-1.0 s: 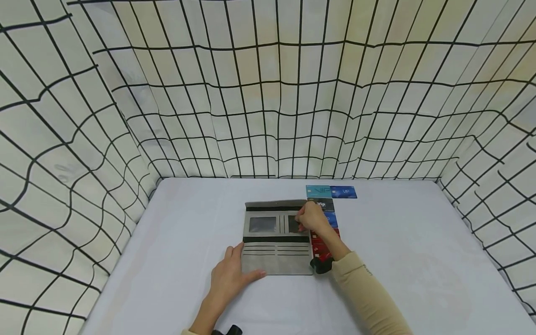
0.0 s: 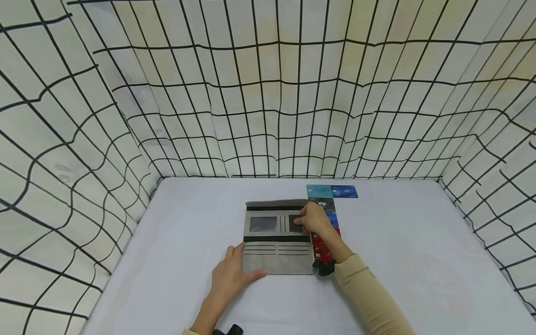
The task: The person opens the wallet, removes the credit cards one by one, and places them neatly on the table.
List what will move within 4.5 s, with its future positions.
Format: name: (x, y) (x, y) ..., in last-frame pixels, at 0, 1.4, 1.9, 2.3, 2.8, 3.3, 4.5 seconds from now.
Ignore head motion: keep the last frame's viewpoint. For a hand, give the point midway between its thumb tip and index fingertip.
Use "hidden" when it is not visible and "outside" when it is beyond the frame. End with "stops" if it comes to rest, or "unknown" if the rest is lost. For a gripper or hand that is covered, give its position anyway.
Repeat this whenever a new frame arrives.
plain black card: (296, 223) (303, 222) (309, 219) (315, 210) (324, 202) (348, 200) (349, 205)
right hand: (287, 217) (302, 217) (307, 213) (313, 211) (328, 202) (346, 199) (348, 203)

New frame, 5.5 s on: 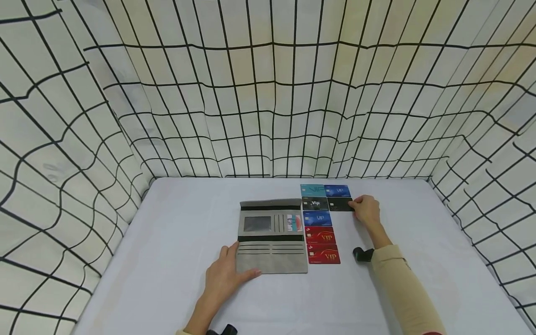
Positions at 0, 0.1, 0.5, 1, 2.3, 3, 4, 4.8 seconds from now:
right hand: (340, 202) (341, 202) (344, 199) (342, 198) (309, 205) (295, 207) (279, 216) (279, 217)

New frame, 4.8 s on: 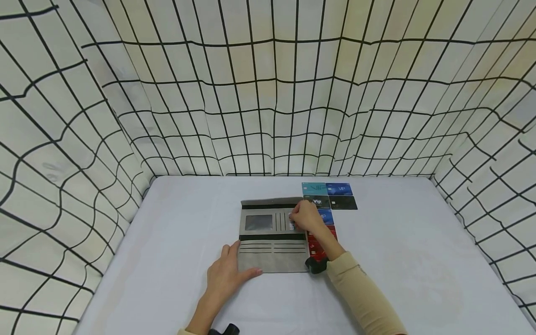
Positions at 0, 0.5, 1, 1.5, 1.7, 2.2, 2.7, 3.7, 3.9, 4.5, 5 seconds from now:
white card: (292, 223) (292, 223) (293, 222) (295, 221) (295, 221) (295, 221) (296, 221) (303, 219) (304, 219) (316, 218) (330, 215)
right hand: (280, 216) (281, 216) (283, 215) (286, 216) (286, 216) (284, 217) (288, 215) (301, 216) (303, 215) (315, 213) (329, 211)

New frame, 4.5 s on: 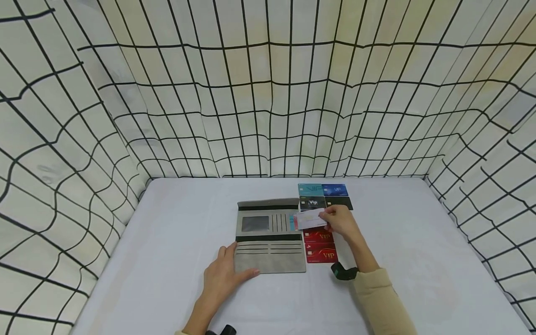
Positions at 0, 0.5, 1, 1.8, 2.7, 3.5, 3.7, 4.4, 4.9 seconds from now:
white card: (312, 219) (326, 216) (338, 214) stops
right hand: (311, 213) (325, 212) (337, 211) (343, 211) (342, 215) (341, 215) (342, 215) (345, 212) (339, 208)

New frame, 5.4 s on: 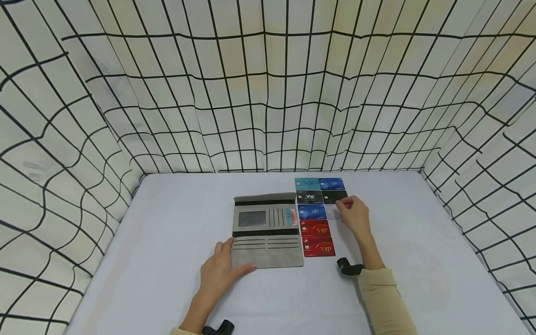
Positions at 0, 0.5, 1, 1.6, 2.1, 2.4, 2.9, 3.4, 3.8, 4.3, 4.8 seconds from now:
right hand: (329, 202) (323, 203) (315, 203) (298, 204) (289, 204) (283, 205) (279, 208) stops

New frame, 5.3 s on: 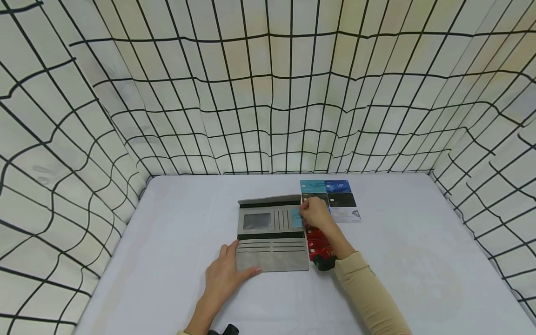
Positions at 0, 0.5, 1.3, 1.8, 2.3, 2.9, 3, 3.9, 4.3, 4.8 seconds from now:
light blue VIP card: (298, 219) (301, 218) (303, 218) (305, 217) (305, 217) (307, 217) (308, 217) (328, 216) (336, 217) (343, 221)
right hand: (289, 211) (293, 210) (294, 212) (299, 212) (304, 211) (308, 212) (308, 211) (329, 213) (336, 214) (344, 219)

